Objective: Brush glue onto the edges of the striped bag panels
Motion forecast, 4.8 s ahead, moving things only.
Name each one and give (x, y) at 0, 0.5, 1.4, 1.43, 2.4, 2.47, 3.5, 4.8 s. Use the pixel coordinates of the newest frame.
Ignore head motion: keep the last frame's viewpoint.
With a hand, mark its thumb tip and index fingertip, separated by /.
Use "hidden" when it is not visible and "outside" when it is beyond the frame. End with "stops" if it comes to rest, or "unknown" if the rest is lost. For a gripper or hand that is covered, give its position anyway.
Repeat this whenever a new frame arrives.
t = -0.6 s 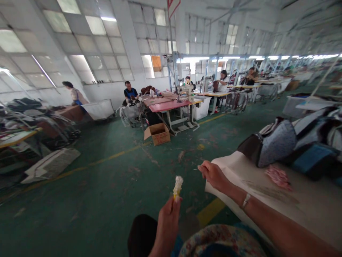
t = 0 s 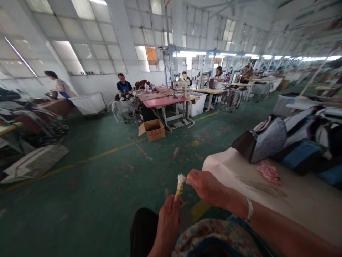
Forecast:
yellow-handled glue brush: (180, 188) (179, 190) (181, 195) (181, 195) (181, 196) (181, 196) (182, 198) (182, 200)
left hand: (178, 196)/(181, 207) (180, 199)/(178, 214) (180, 206)/(179, 217) (179, 206)/(178, 217) (180, 209)/(180, 218) (180, 209)/(181, 217) (179, 207)/(183, 215) (180, 207)/(182, 218)
right hand: (189, 182)/(190, 185) (195, 177)/(198, 181) (191, 185)/(192, 186) (193, 183)/(192, 183) (194, 172)/(195, 174) (193, 177)/(194, 178) (191, 186)/(189, 186) (193, 191)/(190, 190)

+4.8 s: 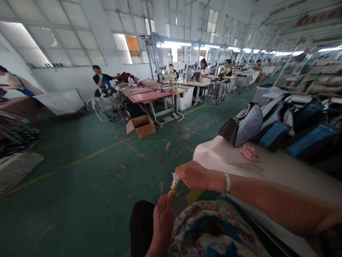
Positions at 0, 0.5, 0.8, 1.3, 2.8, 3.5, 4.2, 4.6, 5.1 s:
yellow-handled glue brush: (174, 186) (174, 185) (172, 185) (172, 184) (176, 181) (178, 182) (180, 183) stops
left hand: (173, 192)/(176, 202) (172, 193)/(176, 198) (171, 193)/(174, 198) (172, 191)/(174, 197) (177, 187)/(177, 194) (177, 188)/(180, 197) (179, 190)/(181, 195) stops
right hand: (184, 176)/(182, 176) (187, 170)/(183, 171) (184, 175)/(182, 175) (183, 172)/(181, 173) (188, 161)/(188, 162) (186, 175)/(184, 175) (189, 165)/(187, 165) (190, 167)/(188, 169) (190, 167)/(188, 167)

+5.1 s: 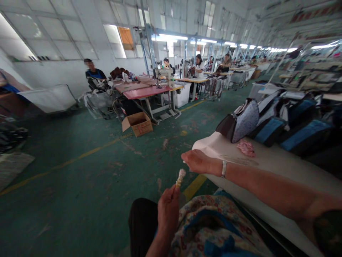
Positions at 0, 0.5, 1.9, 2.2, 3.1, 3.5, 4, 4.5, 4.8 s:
left hand: (178, 188)/(181, 193) (181, 189)/(184, 195) (178, 188)/(180, 190) (178, 191)/(178, 190) (177, 192)/(177, 191) (175, 194)/(175, 190) (172, 194)/(172, 189) (170, 195)/(170, 191) (168, 194)/(169, 188)

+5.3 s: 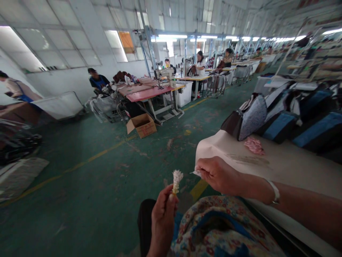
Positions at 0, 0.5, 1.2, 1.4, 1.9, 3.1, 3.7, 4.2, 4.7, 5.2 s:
yellow-handled glue brush: (176, 186) (181, 186) (176, 185) (176, 183) (195, 174) (194, 177) (205, 179) (205, 180) (223, 187) (222, 189)
left hand: (173, 195)/(172, 188) (179, 198)/(177, 189) (175, 196)/(175, 189) (177, 188)/(175, 179) (178, 185)/(173, 175) (162, 173)/(164, 174) (179, 172)/(184, 166) (185, 178)/(185, 180) (177, 172)/(180, 166) (202, 193)/(207, 196)
right hand: (199, 171)/(201, 177) (198, 171)/(192, 173) (194, 156)/(194, 161) (189, 174)/(190, 181) (198, 167)/(197, 171) (204, 168)/(204, 171) (212, 168)/(211, 171) (215, 171)/(214, 171) (222, 170)/(221, 173) (221, 171)/(221, 175)

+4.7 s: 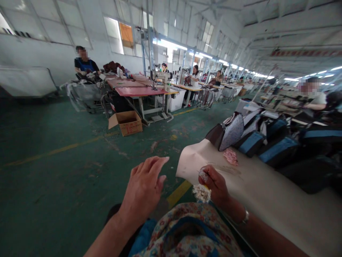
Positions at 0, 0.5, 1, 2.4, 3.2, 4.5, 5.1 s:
yellow-handled glue brush: (203, 192) (202, 194) (198, 196) (194, 190) (196, 184) (202, 194) (201, 197)
left hand: (161, 174)/(165, 168) (184, 195)/(189, 197) (185, 198)/(192, 198) (178, 195)/(183, 195) (148, 172)/(148, 177) (185, 188)/(195, 188) (189, 197)/(186, 202)
right hand: (203, 175)/(202, 179) (202, 177)/(202, 181) (201, 178)/(201, 182) (207, 177)/(205, 177) (208, 172)/(208, 175) (202, 173)/(202, 179) (197, 180)/(198, 185)

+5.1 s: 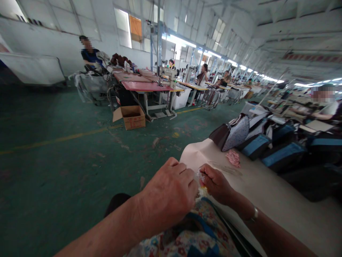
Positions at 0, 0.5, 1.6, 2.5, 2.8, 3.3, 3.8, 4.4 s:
yellow-handled glue brush: (203, 191) (204, 176) (190, 172) (199, 166) (204, 171) (220, 195) (212, 195) (193, 186)
left hand: (194, 189)/(190, 193) (157, 165)/(162, 165) (179, 178)/(180, 183) (154, 158)/(158, 153) (156, 162)/(165, 157) (162, 165)/(166, 161) (201, 198)/(208, 174) (180, 185)/(193, 172)
right hand: (201, 175)/(201, 180) (214, 167)/(212, 168) (205, 163)/(205, 166) (198, 163)/(194, 172) (196, 170)/(196, 177) (204, 170)/(202, 177) (201, 174)/(201, 180) (230, 173)/(224, 171)

